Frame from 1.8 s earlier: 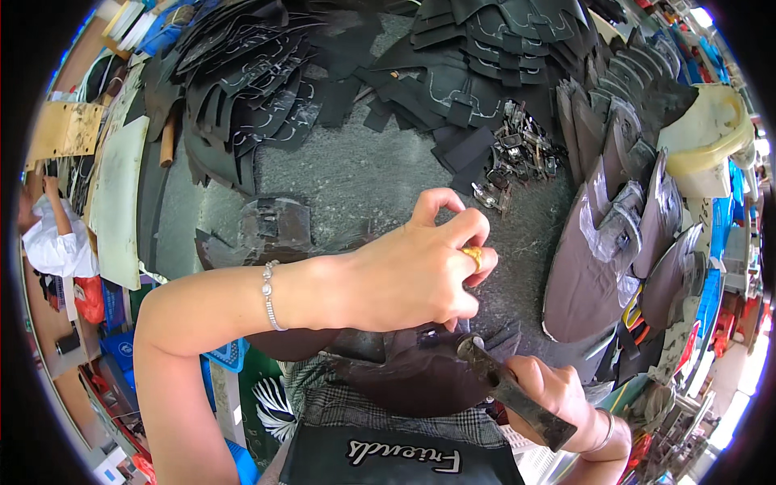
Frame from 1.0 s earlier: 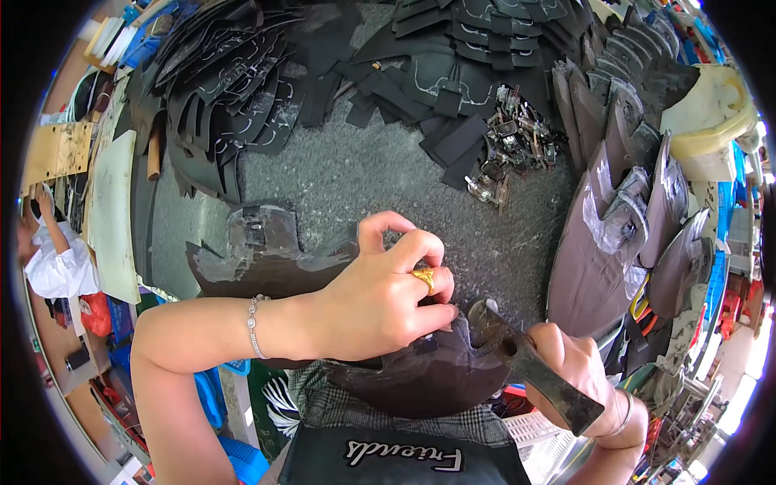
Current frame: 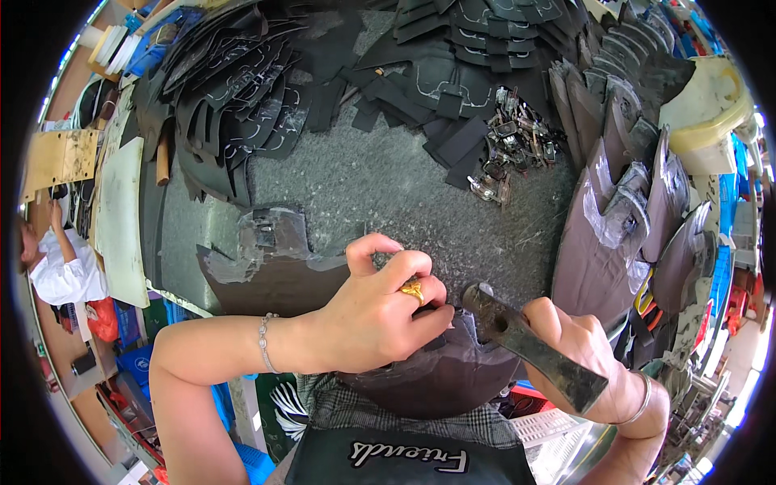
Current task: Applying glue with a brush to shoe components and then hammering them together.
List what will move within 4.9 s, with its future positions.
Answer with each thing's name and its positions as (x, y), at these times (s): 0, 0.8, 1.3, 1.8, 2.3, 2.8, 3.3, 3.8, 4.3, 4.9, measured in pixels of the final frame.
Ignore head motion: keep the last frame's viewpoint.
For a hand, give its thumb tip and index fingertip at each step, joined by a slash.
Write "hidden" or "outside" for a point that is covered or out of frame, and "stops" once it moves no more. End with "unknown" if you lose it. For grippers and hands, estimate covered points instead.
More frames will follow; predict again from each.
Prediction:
steel hammer: (525, 339) (522, 344) (513, 343) (515, 343) (494, 351) (499, 344) (525, 334) (525, 328) (500, 332) (477, 346)
left hand: (426, 325)/(438, 315) (425, 330)/(437, 308) (417, 340)/(438, 320) (410, 333)/(426, 322) (398, 340)/(421, 326) (394, 338)/(405, 324) (411, 318)/(421, 306) (409, 334)/(428, 314) (396, 338)/(412, 324) (402, 332)/(402, 322)
right hand: (521, 359)/(532, 332) (515, 370)/(526, 335) (511, 357)/(521, 337) (500, 371)/(518, 337) (501, 352)/(512, 343) (501, 362)/(510, 338) (520, 345)/(522, 343) (517, 346)/(521, 342) (493, 354)/(502, 330) (481, 350)/(492, 335)

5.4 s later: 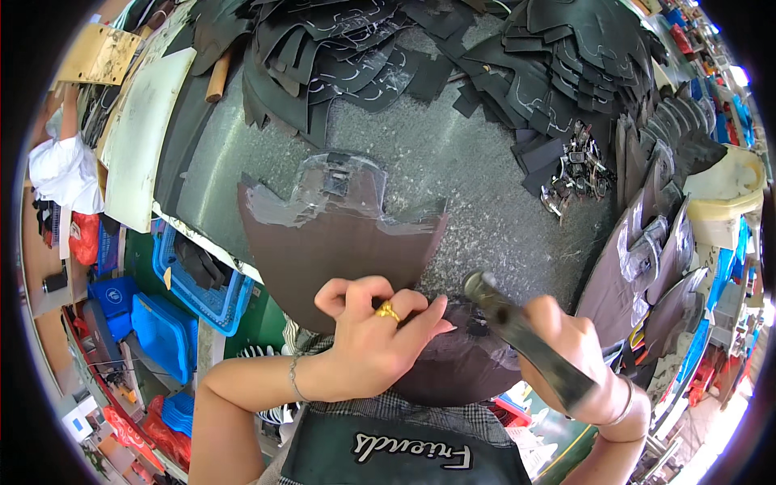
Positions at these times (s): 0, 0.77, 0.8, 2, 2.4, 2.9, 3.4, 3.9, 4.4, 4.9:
steel hammer: (524, 337) (497, 350) (496, 351) (538, 347) (607, 345) (657, 362) (655, 317) (664, 333) (616, 360) (538, 384)
brown shoe upper with glued edge: (456, 359) (452, 366) (451, 366) (456, 366) (356, 269) (347, 198) stops
brown shoe upper with glued edge: (622, 274) (622, 274) (622, 274) (622, 274) (622, 274) (622, 274) (642, 258) (540, 359) (524, 358) (475, 363)
left hand: (438, 331)/(441, 303) (421, 334)/(438, 323) (421, 335)/(438, 323) (469, 324)/(482, 298) (338, 194)/(367, 133) (510, 280)/(602, 266) (608, 229)/(621, 230) (466, 410)/(522, 367) (526, 311)/(544, 293) (490, 300)/(503, 283)
right hand: (511, 346)/(531, 323) (510, 340)/(519, 337) (509, 338)/(518, 336) (538, 362)/(548, 352) (585, 345)/(601, 344) (645, 352)/(641, 361) (641, 311)/(658, 317) (653, 322)/(658, 324) (591, 362)/(604, 356) (531, 390)/(545, 370)

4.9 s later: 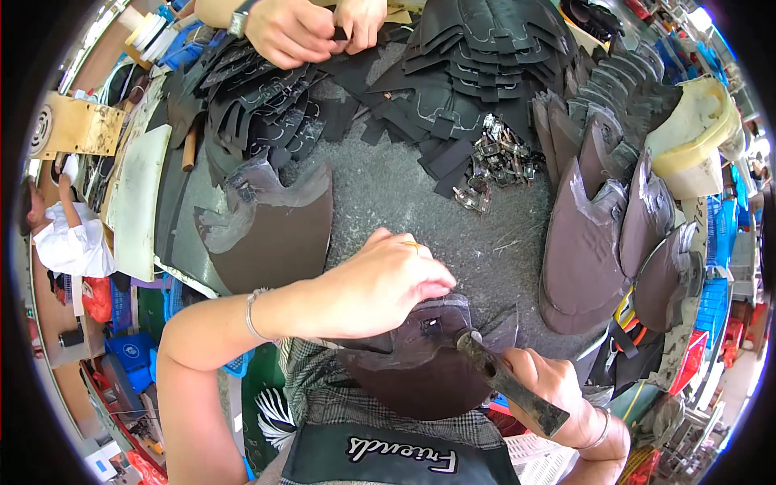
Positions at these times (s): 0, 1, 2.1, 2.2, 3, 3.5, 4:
steel hammer: (507, 382) (521, 351) (511, 340) (505, 336) (501, 340) (493, 337) (482, 342)
left hand: (431, 302)/(445, 284) (429, 319)/(437, 307) (420, 325)/(428, 314) (415, 325)/(428, 315) (415, 328)/(426, 312) (405, 328)/(417, 311) (395, 332)/(405, 320)
right hand: (502, 389)/(511, 366) (518, 364)/(521, 338) (506, 354)/(517, 328) (499, 350)/(511, 324) (498, 350)/(509, 327) (488, 348)/(506, 330) (481, 350)/(494, 329)

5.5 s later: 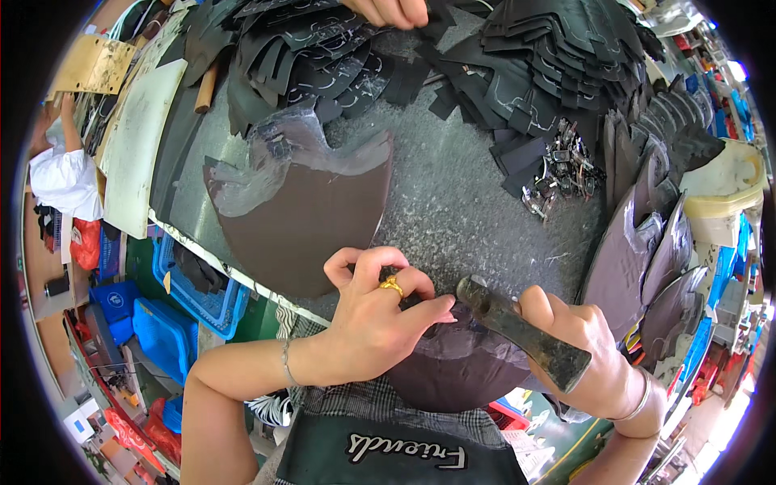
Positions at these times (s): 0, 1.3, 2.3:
steel hammer: (517, 330) (488, 338) (635, 329)
brown shoe upper with glued edge: (456, 360) (459, 378) (341, 212)
left hand: (439, 316)/(453, 302) (434, 350)/(439, 346) (337, 132)/(348, 124)
right hand: (514, 342)/(532, 316) (509, 327)/(523, 327) (647, 363)/(665, 360)

